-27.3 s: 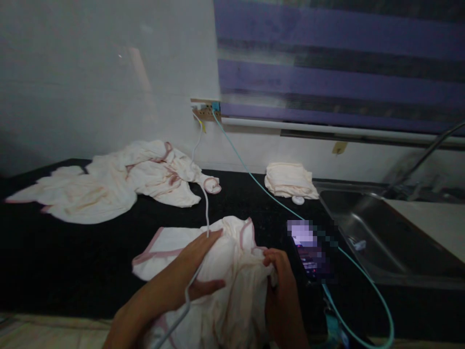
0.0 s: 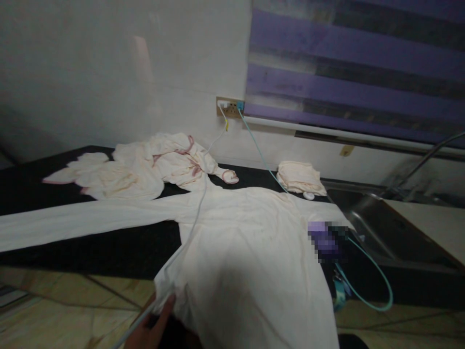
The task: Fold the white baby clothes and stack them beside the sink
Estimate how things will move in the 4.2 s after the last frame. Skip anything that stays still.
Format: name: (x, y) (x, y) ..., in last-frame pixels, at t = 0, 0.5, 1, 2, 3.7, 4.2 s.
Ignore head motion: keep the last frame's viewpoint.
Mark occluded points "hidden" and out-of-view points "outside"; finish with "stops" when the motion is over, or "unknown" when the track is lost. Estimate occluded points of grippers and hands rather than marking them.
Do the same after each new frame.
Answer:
white long-sleeved baby garment with pink trim: (247, 262) (245, 260) (243, 257) (242, 246) (233, 253) (235, 245)

